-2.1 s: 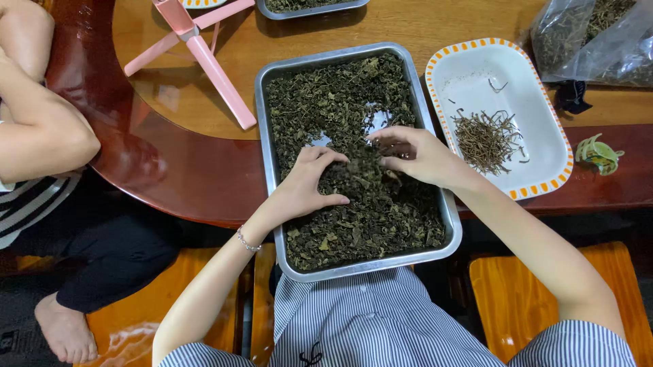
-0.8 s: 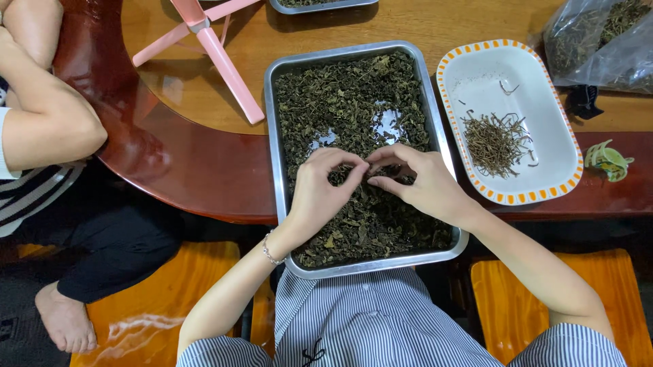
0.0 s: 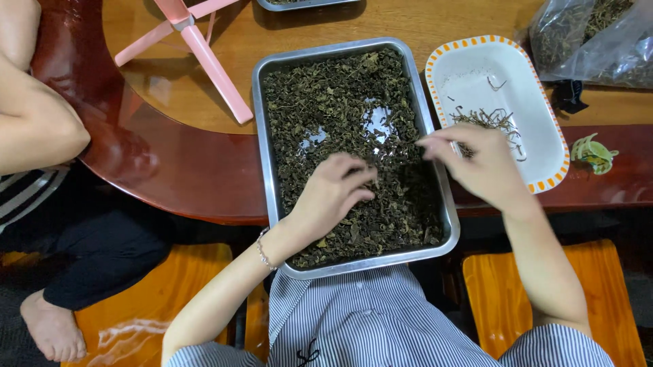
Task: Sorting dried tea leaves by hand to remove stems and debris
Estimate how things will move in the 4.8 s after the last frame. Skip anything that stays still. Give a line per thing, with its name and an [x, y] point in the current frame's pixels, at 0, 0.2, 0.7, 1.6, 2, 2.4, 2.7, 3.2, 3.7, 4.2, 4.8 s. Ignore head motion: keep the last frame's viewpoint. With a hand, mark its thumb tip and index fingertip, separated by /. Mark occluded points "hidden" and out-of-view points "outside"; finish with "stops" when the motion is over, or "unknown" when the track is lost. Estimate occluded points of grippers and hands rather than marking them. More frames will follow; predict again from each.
small clump of dried tea leaves: hidden hidden hidden hidden hidden hidden hidden hidden [336, 157] [339, 158] [356, 156]
thin brown tea stem: [420, 149] [478, 125] hidden hidden hidden hidden hidden hidden hidden hidden hidden
thin brown tea stem: hidden hidden hidden [345, 149] [363, 162] [503, 127] hidden hidden hidden hidden hidden
left hand: [372, 192]/[373, 176] [356, 204]/[363, 193] [326, 193]/[335, 188] [325, 178]/[325, 158] [356, 166]/[361, 156] [303, 177]/[304, 158] [322, 201]/[321, 171] [327, 192]/[334, 160] [340, 176]/[324, 131] [348, 180]/[340, 133] [343, 170]/[358, 144]
right hand: [426, 143]/[422, 143] [483, 125]/[484, 123] [400, 150]/[389, 146] [349, 150]/[350, 146] [365, 163]/[366, 159] [503, 128]/[511, 126] [409, 193]/[404, 154] [373, 196]/[362, 158] [349, 149]/[349, 133] [351, 147]/[344, 142] [374, 148]/[360, 140]

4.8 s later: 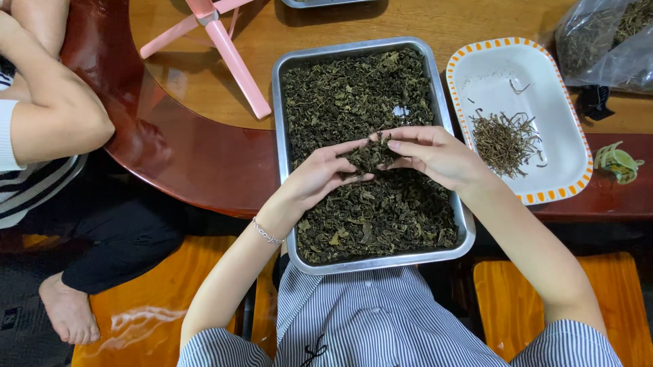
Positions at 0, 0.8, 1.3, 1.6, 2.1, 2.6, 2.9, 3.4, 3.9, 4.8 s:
handful of dried tea leaves: hidden hidden [370, 172] [368, 167] [370, 164] [371, 166] [366, 166] [373, 165] [365, 167] [352, 172]
left hand: [358, 168]/[374, 143] [344, 185]/[345, 150] [363, 198]/[366, 142] [369, 194]/[364, 136] [369, 181]/[369, 137] [370, 175]/[374, 140] [366, 180]/[366, 144] [361, 171]/[350, 150] [339, 166]/[364, 150] [342, 160]/[370, 146]
right hand: [390, 147]/[376, 138] [414, 172]/[403, 154] [374, 202]/[370, 150] [377, 193]/[374, 145] [375, 191]/[374, 142] [370, 193]/[368, 142] [377, 181]/[367, 147] [395, 155]/[376, 134] [389, 172]/[380, 138] [371, 191]/[373, 184]

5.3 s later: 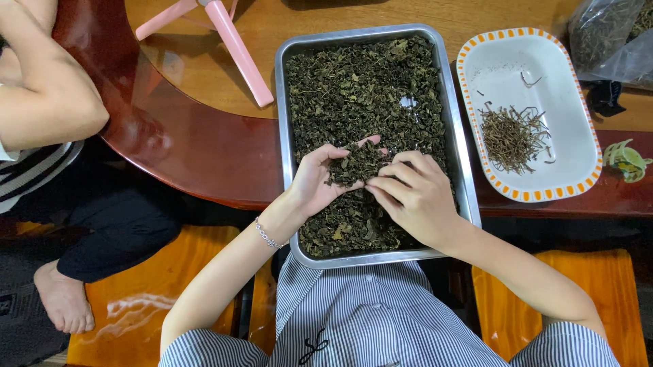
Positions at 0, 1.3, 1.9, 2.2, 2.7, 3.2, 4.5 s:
thin brown tea stem: hidden hidden hidden hidden hidden [376, 174] [396, 162]
left hand: [348, 153]/[377, 140] [345, 150]/[378, 138] [365, 163]/[383, 148] [372, 179]/[385, 135] [365, 188]/[387, 135] [365, 176]/[380, 137] [372, 172]/[385, 141]
right hand: [372, 183]/[373, 185] [365, 188]/[367, 184] [399, 168]/[394, 171] [446, 156]/[446, 146] [475, 124]/[471, 120] [385, 174]/[379, 172] [402, 164]/[405, 160]

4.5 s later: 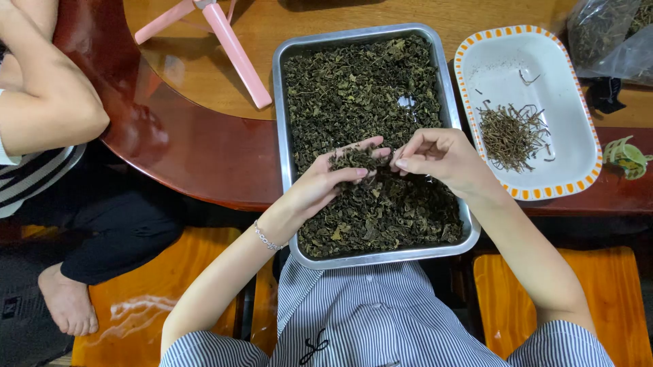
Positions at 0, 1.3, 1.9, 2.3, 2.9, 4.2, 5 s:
thin brown tea stem: [394, 163] [398, 154] [408, 147] [498, 124] hidden hidden hidden
left hand: [369, 173]/[383, 142] [361, 158]/[372, 134] [353, 169]/[365, 137] [358, 167]/[367, 138] [351, 168]/[363, 137] [354, 157]/[368, 141] [347, 161]/[365, 140]
right hand: [401, 165]/[404, 161] [405, 159]/[404, 153] [417, 152]/[409, 146] [504, 122]/[510, 118] [425, 176]/[426, 175] [468, 134]/[479, 125] [364, 162]/[368, 162]

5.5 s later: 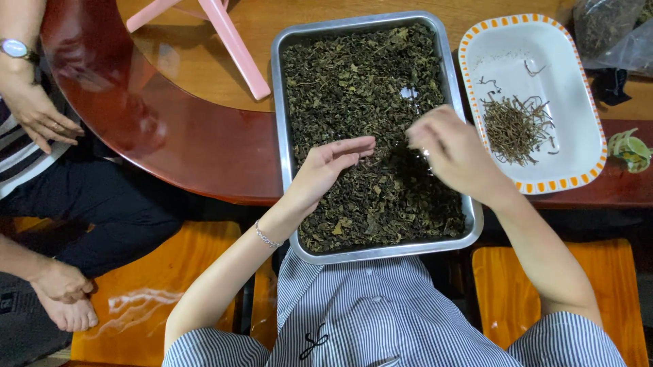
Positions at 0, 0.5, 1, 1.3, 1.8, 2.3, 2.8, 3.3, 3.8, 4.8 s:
left hand: [357, 156]/[373, 137] [373, 178]/[379, 135] [372, 180]/[376, 131] [373, 180]/[376, 130] [371, 178]/[377, 135] [376, 163]/[383, 153] [395, 202]/[401, 176] [387, 183]/[391, 159] [399, 199]/[401, 179] [382, 213]/[386, 205]
right hand: [417, 132]/[410, 141] [495, 138]/[505, 129] [370, 166]/[375, 161] [366, 166]/[373, 164] [387, 155]/[392, 156] [516, 126]/[516, 131] [435, 181]/[436, 178] [434, 184]/[438, 178] [437, 164]/[434, 161] [436, 188]/[442, 179]

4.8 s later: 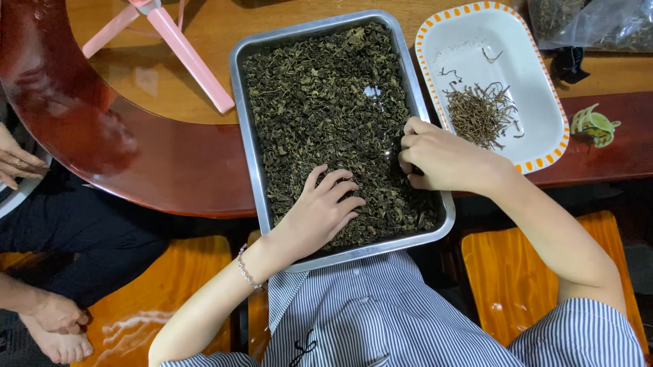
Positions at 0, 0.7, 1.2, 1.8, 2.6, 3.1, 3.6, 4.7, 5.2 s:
thin brown tea stem: hidden hidden hidden hidden [404, 188] [393, 188] [390, 187] hidden hidden
left hand: [355, 214]/[358, 205] [381, 193]/[378, 180] [367, 180]/[365, 181] [392, 220]/[396, 203] [384, 206]/[382, 191] [387, 192]/[389, 176] [389, 195]/[390, 190] [363, 224]/[366, 218] [358, 195]/[363, 190]
right hand: [408, 183]/[414, 173] [386, 183]/[386, 176] [397, 171]/[387, 162] [428, 192]/[424, 186] [406, 188]/[414, 184] [395, 185]/[396, 185] [397, 174]/[391, 190] [433, 171]/[432, 165] [382, 180]/[386, 176]

